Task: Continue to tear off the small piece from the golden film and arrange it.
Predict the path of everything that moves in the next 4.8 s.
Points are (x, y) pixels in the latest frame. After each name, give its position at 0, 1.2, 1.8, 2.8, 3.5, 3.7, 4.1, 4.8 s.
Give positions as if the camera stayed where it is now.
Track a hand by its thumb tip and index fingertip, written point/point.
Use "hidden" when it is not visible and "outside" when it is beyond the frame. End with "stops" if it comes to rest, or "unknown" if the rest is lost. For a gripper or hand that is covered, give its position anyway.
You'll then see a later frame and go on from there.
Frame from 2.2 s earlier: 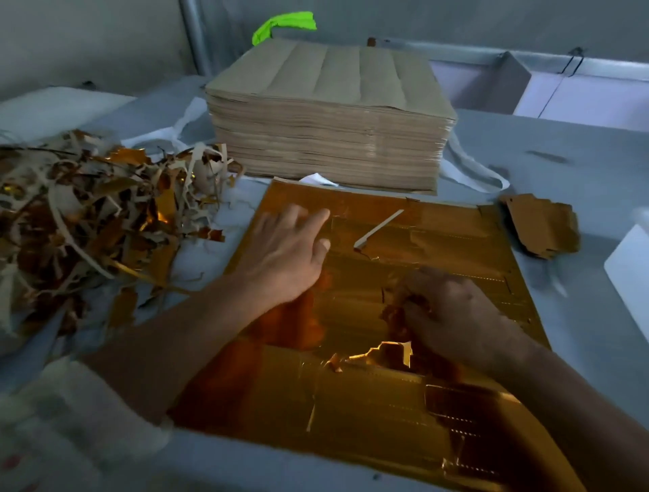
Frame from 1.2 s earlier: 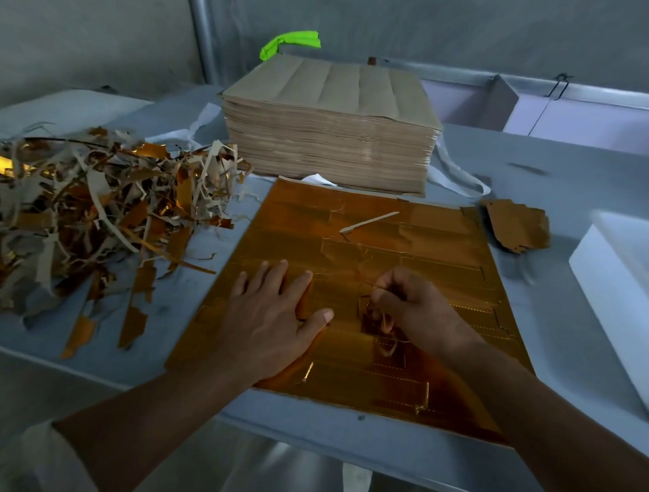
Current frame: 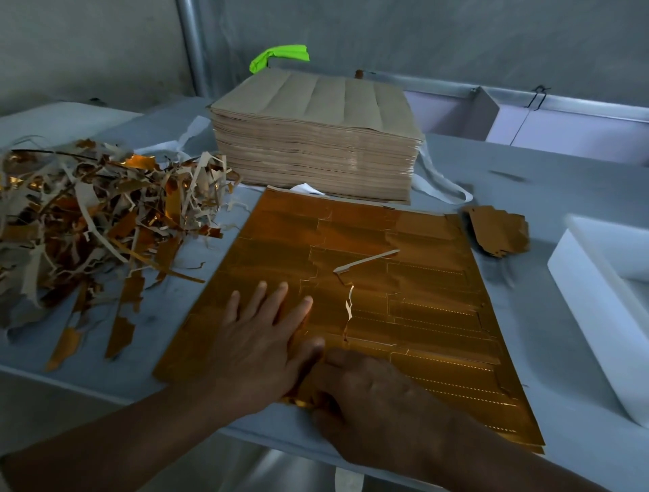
bunch of thin foil trim strips: hidden (313, 396) (306, 397) (304, 404) (304, 387) (301, 384) (368, 303) (350, 228)
left hand: (318, 335)/(309, 285) (321, 343)/(311, 287) (321, 344)/(310, 288) (323, 344)/(309, 286) (319, 353)/(312, 288) (315, 357)/(309, 288) (289, 283)/(287, 259) (379, 246)/(383, 228)
right hand: (310, 400)/(298, 384) (310, 414)/(323, 414) (310, 417)/(323, 417) (308, 422)/(338, 427) (316, 381)/(303, 392) (305, 377)/(296, 373) (354, 278)/(341, 305) (322, 149)/(306, 183)

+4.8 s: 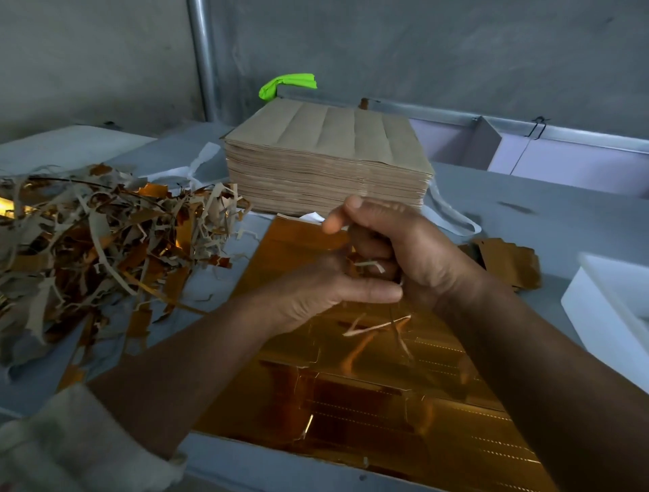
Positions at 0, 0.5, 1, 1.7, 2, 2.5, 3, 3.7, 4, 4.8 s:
bunch of thin foil trim strips: (370, 274) (370, 279) (370, 271) (365, 249) (399, 248) (361, 231) (323, 204) (307, 184) (310, 213) (323, 233)
left hand: (399, 292)/(401, 270) (394, 276)/(395, 292) (381, 255)/(385, 270) (373, 217)/(378, 224) (432, 227)/(415, 248) (364, 210)/(368, 208) (314, 171)/(319, 171) (302, 185)/(299, 178) (312, 207)/(312, 218) (318, 232)/(322, 218)
right hand: (345, 197)/(328, 230) (392, 194)/(374, 196) (519, 263)/(507, 265) (476, 258)/(465, 248) (404, 292)/(384, 282) (435, 252)/(417, 229) (400, 242)/(397, 240) (367, 240)/(363, 238) (357, 217)/(358, 220) (359, 213)/(357, 214)

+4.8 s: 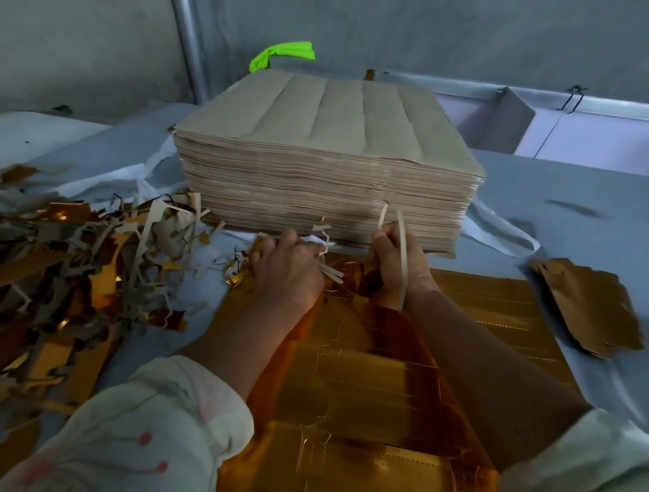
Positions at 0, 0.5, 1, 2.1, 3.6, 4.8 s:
bunch of thin foil trim strips: (322, 259) (299, 237) (347, 226) (294, 215) (184, 229) (178, 239)
left hand: (316, 258)/(320, 236) (305, 216)/(307, 216) (359, 245)/(367, 215) (304, 209)/(316, 215) (185, 249)/(178, 244) (264, 265)/(280, 257)
right hand: (373, 233)/(371, 236) (381, 208)/(381, 215) (359, 204)/(355, 214) (334, 297)/(330, 285) (340, 296)/(331, 280) (341, 297)/(333, 283)

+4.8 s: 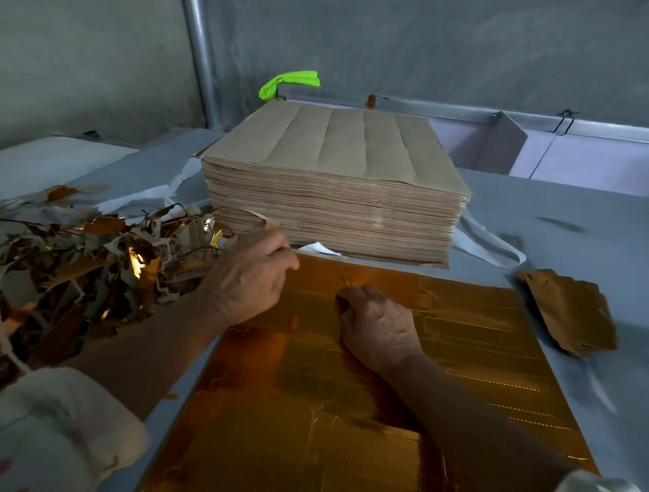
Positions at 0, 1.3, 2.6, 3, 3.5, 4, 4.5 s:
large golden die-cut sheet: (365, 380) (365, 380) (382, 409) (393, 410) (391, 409) (398, 395) (398, 395)
left hand: (279, 272)/(293, 265) (300, 266)/(280, 245) (290, 289)/(263, 281) (306, 293)/(276, 286) (310, 296)/(279, 280) (370, 280)/(373, 281) (359, 283)/(363, 263)
right hand: (345, 301)/(338, 289) (377, 303)/(372, 286) (459, 340)/(456, 319) (477, 346)/(474, 322) stops

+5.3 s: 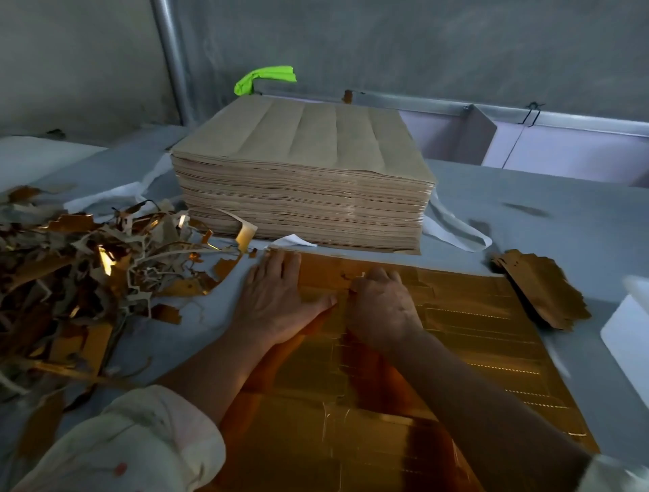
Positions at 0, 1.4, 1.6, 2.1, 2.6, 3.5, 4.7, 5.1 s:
left hand: (336, 296)/(296, 246) (323, 282)/(296, 250) (321, 282)/(297, 253) (314, 275)/(298, 254) (312, 279)/(301, 254) (292, 254)/(293, 237) (262, 242)/(262, 236) (257, 241)/(255, 239)
right hand: (342, 294)/(348, 285) (340, 257)/(341, 255) (337, 249)/(339, 253) (337, 249)/(336, 251) (350, 256)/(352, 250) (342, 272)/(346, 264) (350, 268)/(354, 254) (337, 270)/(340, 241)

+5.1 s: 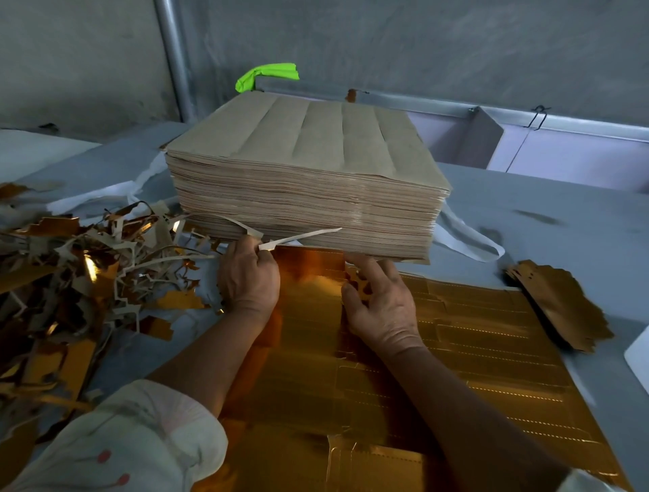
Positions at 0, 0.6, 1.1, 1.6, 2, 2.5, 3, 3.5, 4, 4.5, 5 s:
small golden die-cut piece: (310, 272) (310, 278) (311, 267) (326, 262) (345, 243) (445, 248) (568, 289) (566, 295) (588, 299) (567, 300) (567, 300)
thin hooked edge strip: (289, 239) (297, 242) (288, 244) (290, 262) (292, 248) (300, 261) (299, 259) (300, 259) (301, 258) (290, 245) (290, 244)
right hand: (343, 282)/(347, 250) (333, 290)/(330, 286) (343, 277)/(344, 278) (359, 270)/(360, 279) (376, 260)/(373, 272) (461, 277)/(460, 273) (571, 317)/(564, 309) (567, 320)/(593, 312) (510, 280)/(517, 259) (325, 306)/(338, 266) (321, 304)/(324, 289)

